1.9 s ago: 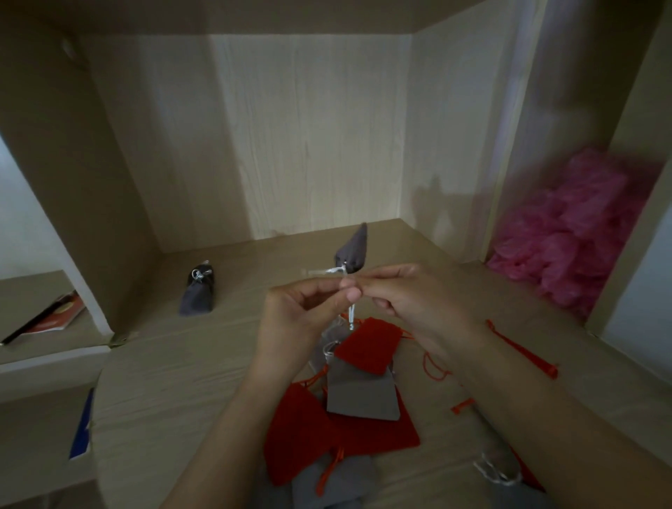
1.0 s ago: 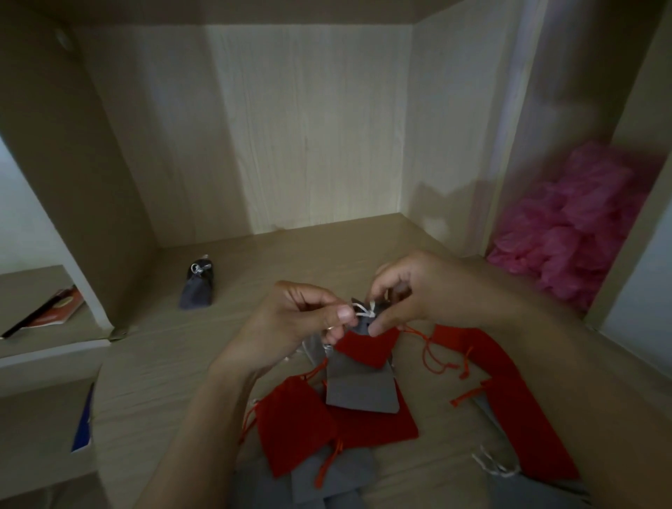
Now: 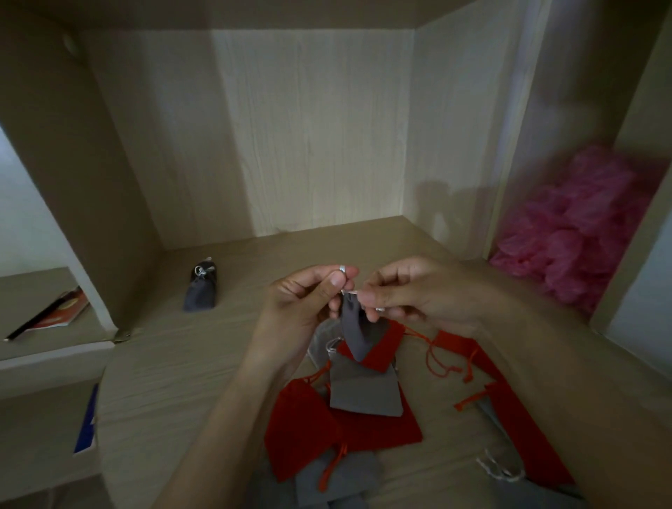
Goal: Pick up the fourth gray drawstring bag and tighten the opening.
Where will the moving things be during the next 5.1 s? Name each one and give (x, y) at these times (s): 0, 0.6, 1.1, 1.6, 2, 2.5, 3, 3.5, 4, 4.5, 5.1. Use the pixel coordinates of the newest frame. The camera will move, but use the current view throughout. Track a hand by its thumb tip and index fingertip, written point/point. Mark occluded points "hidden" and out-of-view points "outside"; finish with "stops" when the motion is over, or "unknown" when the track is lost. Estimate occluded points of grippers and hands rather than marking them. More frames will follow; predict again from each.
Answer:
small dark gray drawstring bag: (358, 329) (343, 304) (338, 304) (334, 307) (334, 306) (338, 303) (357, 316) (346, 330) (339, 346) (345, 334) (364, 349)
left hand: (344, 280)/(361, 275) (325, 271)/(335, 255) (324, 269)/(324, 256) (323, 272)/(315, 262) (331, 273)/(334, 260) (332, 275)/(321, 264) (332, 290)/(341, 279) (333, 298)/(344, 287) (339, 300)/(339, 284) (351, 297)/(340, 279) (349, 294)/(348, 288)
right hand: (355, 298)/(364, 310) (349, 270)/(333, 268) (343, 277)/(326, 264) (341, 284)/(328, 276) (325, 295)/(343, 281) (338, 275)/(336, 254) (334, 280)/(333, 269) (328, 296)/(332, 271) (326, 306)/(333, 294) (342, 288)/(342, 280) (346, 304)/(345, 290)

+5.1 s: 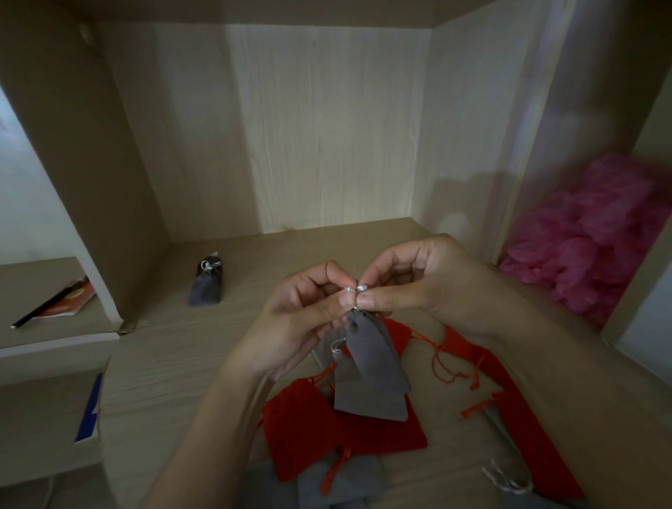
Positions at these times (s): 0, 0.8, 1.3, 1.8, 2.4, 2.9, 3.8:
small dark gray drawstring bag: (375, 352) (390, 340) (385, 340) (388, 344) (387, 329) (394, 330) (375, 351)
left hand: (361, 295)/(360, 289) (363, 297)/(359, 287) (363, 290)/(357, 282) (356, 281)/(364, 286) (359, 281)/(354, 280) (350, 284)/(360, 266) (361, 304)/(361, 289)
right hand: (358, 305)/(357, 291) (345, 296)/(365, 287) (347, 291)/(362, 282) (351, 291)/(366, 284) (351, 278)/(347, 281) (355, 277)/(342, 278) (352, 297)/(376, 282)

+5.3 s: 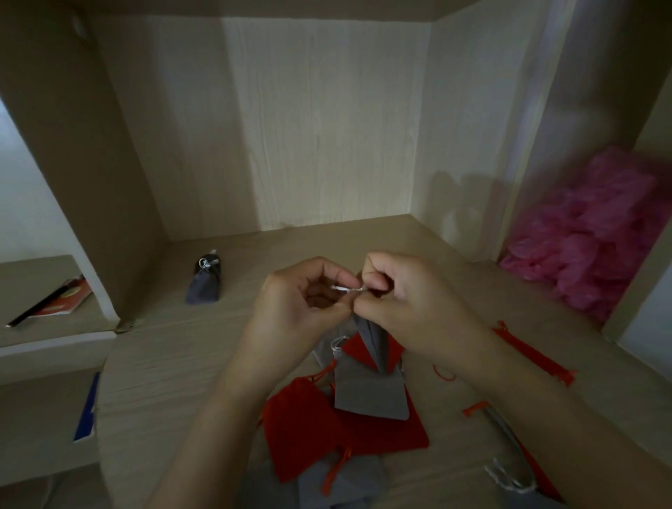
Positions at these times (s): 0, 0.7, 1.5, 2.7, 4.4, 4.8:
small dark gray drawstring bag: (374, 339) (381, 332) (384, 328) (348, 366) (378, 333) (380, 323)
left hand: (358, 300)/(363, 289) (352, 295)/(359, 285) (359, 285)/(355, 280) (365, 303)/(366, 294) (346, 253)/(334, 251) unknown
right hand: (356, 300)/(386, 293) (354, 296)/(378, 285) (366, 277)/(384, 263) (364, 300)/(391, 280) (356, 264)/(419, 238) (351, 288)/(403, 255)

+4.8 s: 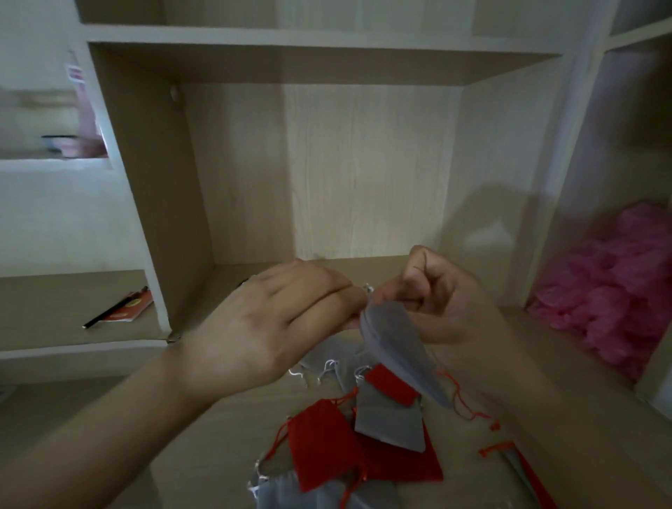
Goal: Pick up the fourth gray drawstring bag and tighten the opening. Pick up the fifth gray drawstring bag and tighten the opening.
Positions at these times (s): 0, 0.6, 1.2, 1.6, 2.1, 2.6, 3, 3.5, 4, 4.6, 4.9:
small dark gray drawstring bag: (399, 348) (397, 329) (333, 319) (308, 349) (288, 373) (237, 309) (240, 316) stops
small light gray drawstring bag: (329, 354) (329, 354) (329, 354) (329, 354) (329, 354) (329, 354) (329, 354) (329, 354) (366, 359) (370, 294) (408, 313)
small red drawstring bag: (392, 384) (392, 384) (392, 384) (392, 384) (392, 384) (392, 384) (392, 384) (398, 380) (425, 390) stops
right hand: (376, 317)/(420, 293) (365, 329)/(389, 329) (378, 322)/(370, 324) (352, 351)/(347, 355) (366, 347)/(361, 330) (371, 374)/(374, 357) (372, 374)/(375, 355) (381, 374)/(384, 357) (434, 367)/(403, 370) (400, 348)/(398, 331) (437, 280)/(406, 289)

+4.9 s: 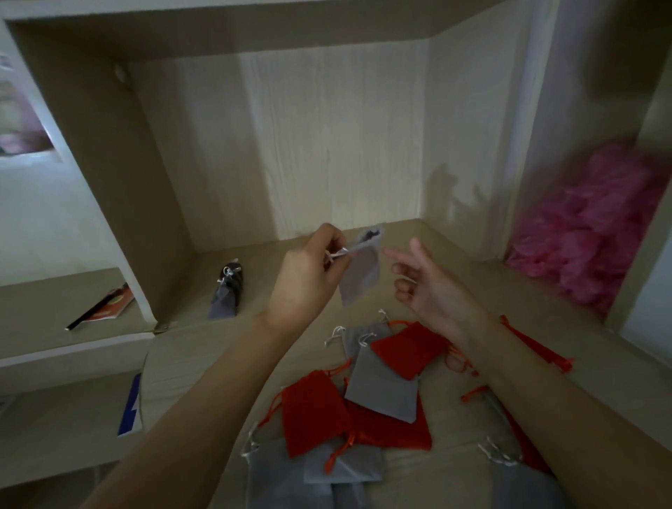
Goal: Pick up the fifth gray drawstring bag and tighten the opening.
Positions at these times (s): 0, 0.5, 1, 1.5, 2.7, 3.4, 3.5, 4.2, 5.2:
small light gray drawstring bag: (360, 268) (386, 308) (387, 304) (388, 300) (338, 334) (336, 337) (339, 335) (352, 324) (363, 317)
left hand: (346, 254)/(338, 251) (386, 291)/(380, 291) (352, 295)/(356, 301) (323, 290)/(322, 298) (338, 284)/(345, 286) (350, 276)/(349, 295) (343, 272)/(346, 287) (350, 288)/(343, 286) (340, 275)/(344, 297)
right hand: (410, 240)/(381, 253) (400, 263)/(390, 266) (427, 255)/(407, 255) (447, 255)/(427, 254) (346, 282)/(331, 270) (349, 292)/(359, 281) (349, 290)/(363, 278) (349, 295)/(348, 288) (400, 278)/(385, 272)

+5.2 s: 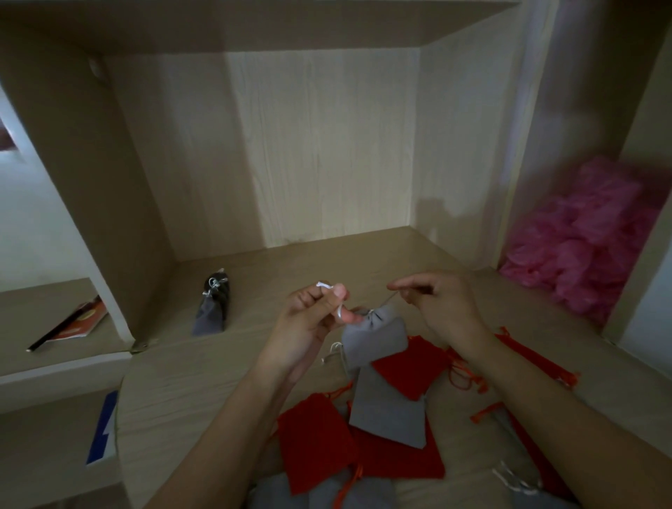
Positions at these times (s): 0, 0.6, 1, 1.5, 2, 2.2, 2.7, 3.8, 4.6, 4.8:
small light gray drawstring bag: (374, 338) (366, 362) (379, 320) (383, 344) (338, 286) (336, 306) (355, 346) (370, 341) (370, 337) (363, 361)
left hand: (344, 290)/(348, 314) (322, 277)/(334, 291) (317, 290)/(318, 302) (341, 313)/(355, 340) (300, 272)/(314, 272) (302, 276)/(310, 274) (341, 294)/(353, 305) (357, 303)/(368, 299) (356, 293)/(365, 305) (361, 304)/(365, 319)
right hand: (401, 291)/(387, 285) (383, 305)/(385, 329) (385, 273)/(389, 305) (378, 285)/(388, 309) (371, 301)/(362, 311) (371, 299)/(360, 305) (352, 306)/(342, 298) (358, 302)/(357, 301) (354, 300)/(352, 281) (359, 321)/(359, 300)

